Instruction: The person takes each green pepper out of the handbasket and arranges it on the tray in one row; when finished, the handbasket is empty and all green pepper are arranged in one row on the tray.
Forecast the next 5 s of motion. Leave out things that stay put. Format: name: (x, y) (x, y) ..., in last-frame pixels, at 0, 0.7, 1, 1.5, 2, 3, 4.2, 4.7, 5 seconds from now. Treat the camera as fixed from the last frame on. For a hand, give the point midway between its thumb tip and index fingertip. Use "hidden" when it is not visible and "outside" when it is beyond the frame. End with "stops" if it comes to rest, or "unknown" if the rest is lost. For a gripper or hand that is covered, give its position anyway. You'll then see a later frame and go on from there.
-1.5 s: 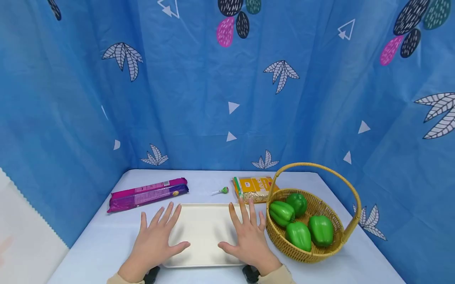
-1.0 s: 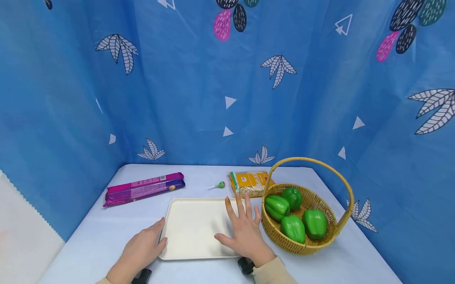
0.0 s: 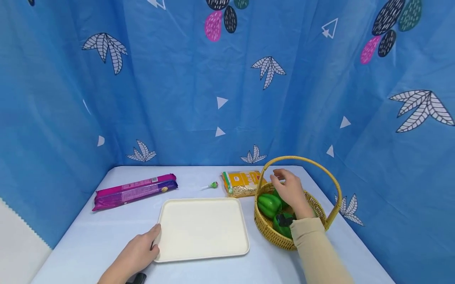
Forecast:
green bell pepper: (269, 205) (267, 207) (266, 205) (266, 203) (266, 202) (267, 199) (258, 197) (192, 201) (173, 201)
right hand: (271, 176) (265, 201) (266, 202) (265, 199) (263, 198) (264, 194) (254, 190) (186, 200) (167, 201)

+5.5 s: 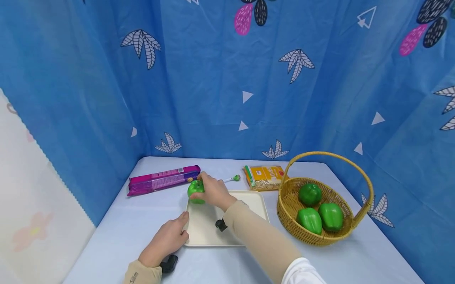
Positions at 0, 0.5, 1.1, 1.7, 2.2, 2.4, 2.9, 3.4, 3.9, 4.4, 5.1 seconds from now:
dark green bell pepper: (310, 195) (310, 195) (310, 195) (310, 195) (308, 193) (307, 192) (305, 191) (297, 194) (293, 196) (295, 193) (292, 196)
right hand: (192, 190) (191, 188) (205, 177) (288, 177) (301, 183) (305, 185) (300, 184) (292, 187) (291, 184) (294, 184) (291, 190)

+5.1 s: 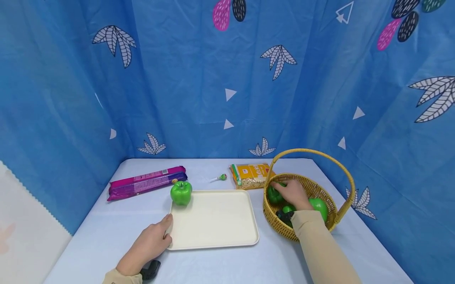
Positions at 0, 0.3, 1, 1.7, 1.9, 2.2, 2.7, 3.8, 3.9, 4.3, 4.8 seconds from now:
dark green bell pepper: (277, 193) (278, 190) (278, 191) (278, 191) (278, 191) (278, 189) (281, 186) (205, 194) stops
right hand: (276, 187) (280, 182) (285, 182) (276, 193) (275, 192) (278, 188) (279, 186) (200, 194) (200, 195) (200, 198) (202, 199)

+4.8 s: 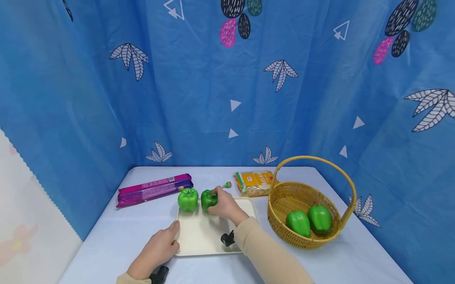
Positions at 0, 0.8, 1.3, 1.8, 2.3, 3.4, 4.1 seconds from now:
green bell pepper: (298, 224) (298, 224) (298, 224) (297, 215) (294, 213) (288, 202) (287, 201)
right hand: (209, 204) (279, 190) (290, 195) (286, 199) stops

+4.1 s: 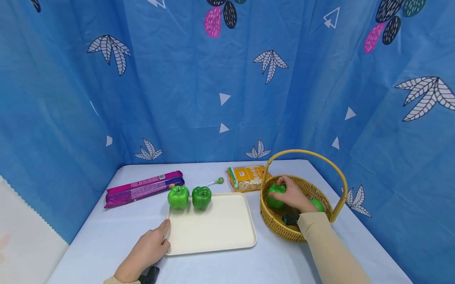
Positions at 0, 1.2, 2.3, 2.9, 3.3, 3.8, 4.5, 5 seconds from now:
green bell pepper: (277, 196) (277, 196) (283, 189) (236, 193) (223, 199) stops
right hand: (274, 192) (275, 192) (280, 184) (233, 194) (218, 199) stops

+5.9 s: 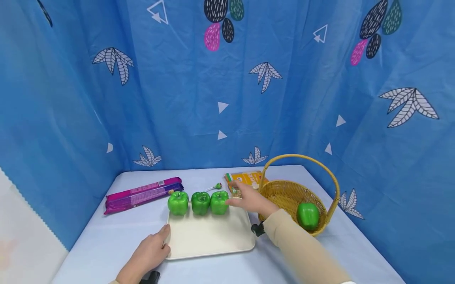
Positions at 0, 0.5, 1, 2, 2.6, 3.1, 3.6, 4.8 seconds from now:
green bell pepper: (308, 215) (308, 215) (300, 216) (289, 206) (282, 203) (282, 196) (282, 197) (284, 191)
right hand: (227, 195) (286, 197) (294, 208) (286, 195) (279, 195) (278, 195) (279, 197) (281, 189)

